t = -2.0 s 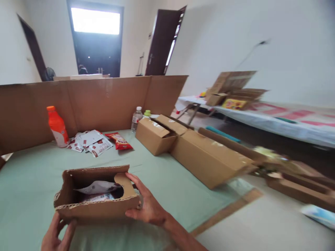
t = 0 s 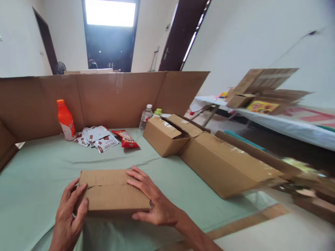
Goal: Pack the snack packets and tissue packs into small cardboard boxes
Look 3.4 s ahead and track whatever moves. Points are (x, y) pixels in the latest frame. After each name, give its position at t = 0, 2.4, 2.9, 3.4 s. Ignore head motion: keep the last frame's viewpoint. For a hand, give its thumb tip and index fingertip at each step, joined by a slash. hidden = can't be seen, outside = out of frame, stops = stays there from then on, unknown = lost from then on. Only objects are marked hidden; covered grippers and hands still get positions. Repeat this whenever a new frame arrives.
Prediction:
small cardboard box: (113, 194) (203, 152) stops
red snack packet: (126, 139) (126, 139) (120, 136) (107, 129)
right hand: (132, 222)/(124, 182) (116, 186)/(109, 190) (120, 141)/(123, 139) (94, 155)/(94, 156)

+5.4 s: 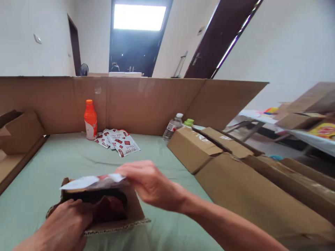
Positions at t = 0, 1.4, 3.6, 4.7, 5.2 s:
white Super Meal packet: (94, 183) (89, 197) (95, 198) stops
white Super Meal packet: (127, 146) (127, 146) (131, 178) (98, 189) (98, 189)
white Super Meal packet: hidden hidden (116, 143) (114, 138) (126, 156)
left hand: (79, 230)/(93, 229) (75, 235)/(90, 225) (69, 250)/(98, 208) unknown
right hand: (124, 177)/(117, 185) (113, 202)/(105, 203) (140, 181)/(136, 181) (120, 148)/(117, 136) (135, 159)/(127, 157)

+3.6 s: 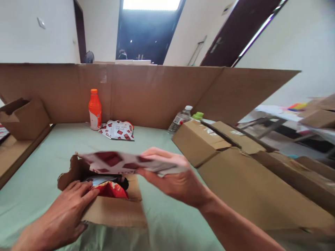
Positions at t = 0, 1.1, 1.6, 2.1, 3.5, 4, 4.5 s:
small taped cardboard box: (105, 195) (97, 190) (97, 190) (104, 194) (103, 177) (177, 137) (180, 141)
white Super Meal packet: (131, 164) (99, 174) (99, 174) (99, 174) hidden hidden hidden
white Super Meal packet: (118, 130) (117, 129) (128, 146) (118, 138) stops
right hand: (140, 166)/(136, 166) (123, 138)/(120, 127) (137, 149)/(129, 147) (130, 157)/(125, 150) (125, 197)/(116, 173) (181, 143)/(184, 133) (134, 170)/(132, 163)

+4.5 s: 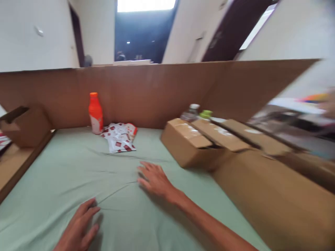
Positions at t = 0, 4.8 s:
small cardboard box with torn flaps: (26, 127) (97, 196)
orange and white Squirrels snack packet: (131, 130) (123, 136)
left hand: (90, 223)/(97, 209) (80, 197)/(79, 194)
right hand: (140, 177)/(138, 168) (123, 140)/(121, 134)

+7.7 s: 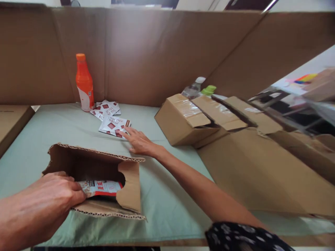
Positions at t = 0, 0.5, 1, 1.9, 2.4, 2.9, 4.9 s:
white Super Meal packet: (114, 126) (118, 127) (134, 111) (99, 178) (99, 174) (99, 174) hidden
white Super Meal packet: (105, 110) (105, 110) (105, 110) (105, 110) (101, 114) (125, 136) (101, 171)
right hand: (131, 147)/(118, 133) (126, 132)/(123, 132) (159, 130)/(158, 129) (111, 179)/(105, 183) (103, 113)/(95, 106) (122, 132)/(121, 129) (106, 118)/(106, 113)

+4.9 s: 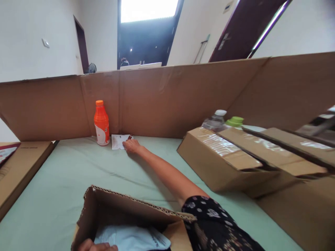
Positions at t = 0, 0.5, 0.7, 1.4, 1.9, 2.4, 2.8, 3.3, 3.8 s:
small cardboard box with torn flaps: hidden hidden hidden outside (129, 249) (131, 250) outside outside (130, 246)
white Super Meal packet: (120, 142) (122, 143) (129, 158) outside outside hidden (112, 219) (121, 218) (121, 218)
right hand: (123, 151)/(124, 146) (116, 145)/(117, 138) (124, 162)/(123, 150) outside outside outside (124, 221)/(119, 223) (171, 237)/(157, 226) (186, 241)/(172, 234)

